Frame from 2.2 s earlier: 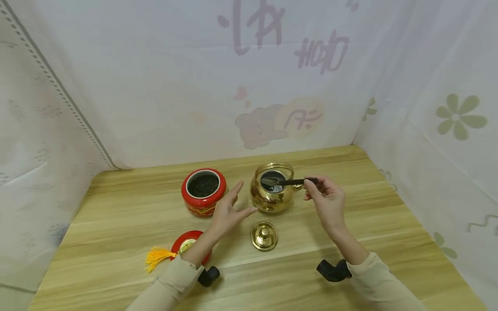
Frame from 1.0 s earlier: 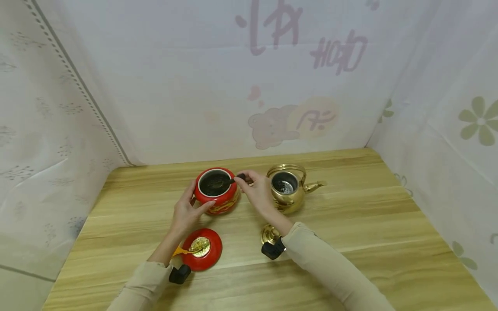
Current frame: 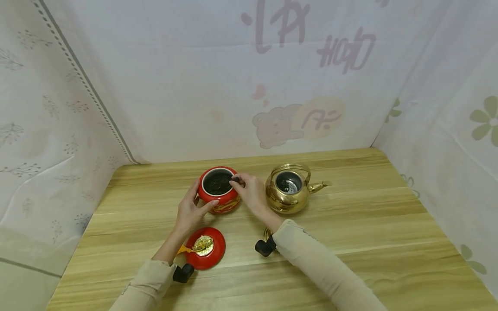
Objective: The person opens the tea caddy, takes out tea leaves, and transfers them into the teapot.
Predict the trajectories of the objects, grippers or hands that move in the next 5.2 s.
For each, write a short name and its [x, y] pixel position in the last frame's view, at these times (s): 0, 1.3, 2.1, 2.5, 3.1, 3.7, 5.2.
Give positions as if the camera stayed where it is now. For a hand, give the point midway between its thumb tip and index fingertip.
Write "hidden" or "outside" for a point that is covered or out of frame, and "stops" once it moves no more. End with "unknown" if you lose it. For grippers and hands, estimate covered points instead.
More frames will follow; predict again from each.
black-handled tea scoop: [230, 181] [229, 182] [232, 182] [233, 184] [241, 181] [254, 179] [318, 182]
left hand: [202, 190] [201, 189] [202, 189] [201, 190] [202, 190] [202, 188] [266, 186]
right hand: [224, 181] [223, 181] [228, 181] [233, 181] [242, 181] [266, 180] [330, 183]

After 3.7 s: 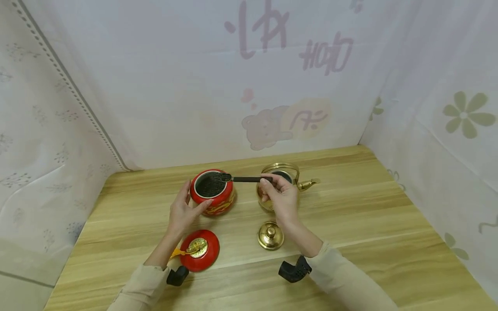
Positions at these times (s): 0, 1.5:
black-handled tea scoop: [244, 179] [305, 180]
left hand: [194, 190] [257, 186]
right hand: [255, 179] [317, 180]

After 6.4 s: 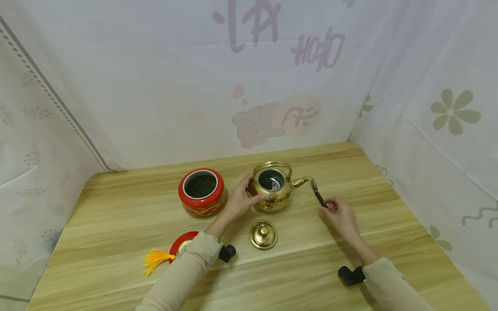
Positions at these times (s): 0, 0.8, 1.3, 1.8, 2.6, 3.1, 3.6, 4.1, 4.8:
gold teapot lid: [263, 234] [263, 234] [263, 234] [264, 234] [280, 223] [285, 199] [275, 183] [271, 181] [269, 179]
right hand: [317, 207] [263, 231] [256, 236] [257, 234] [274, 222] [282, 198] [272, 182] [269, 177] [266, 175]

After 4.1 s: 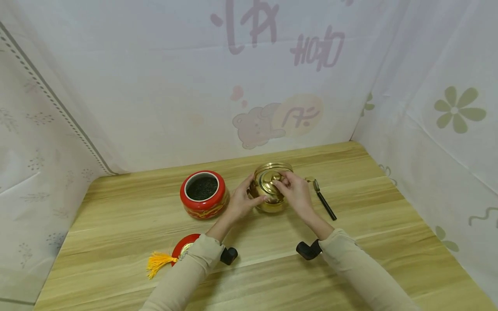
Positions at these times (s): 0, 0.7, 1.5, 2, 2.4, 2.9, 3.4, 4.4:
left hand: [255, 185] [256, 184] [255, 185] [256, 184] [255, 185] [256, 185] [252, 189] [190, 238]
right hand: [270, 179] [268, 176] [267, 176] [267, 177] [267, 177] [267, 178] [272, 182] [232, 192]

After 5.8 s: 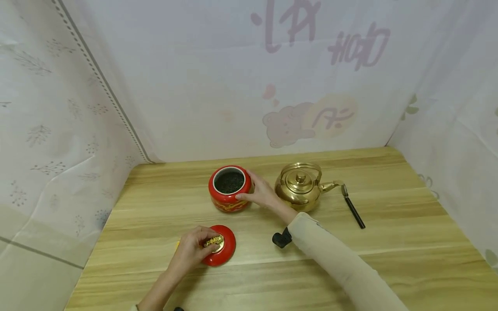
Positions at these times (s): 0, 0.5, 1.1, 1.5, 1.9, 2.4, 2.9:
red caddy lid with yellow tassel: [216, 244] [217, 244] [207, 205] [216, 181] [227, 177] [229, 179] [231, 180]
left hand: [212, 245] [212, 244] [199, 203] [207, 176] [219, 172] [223, 174] [224, 175]

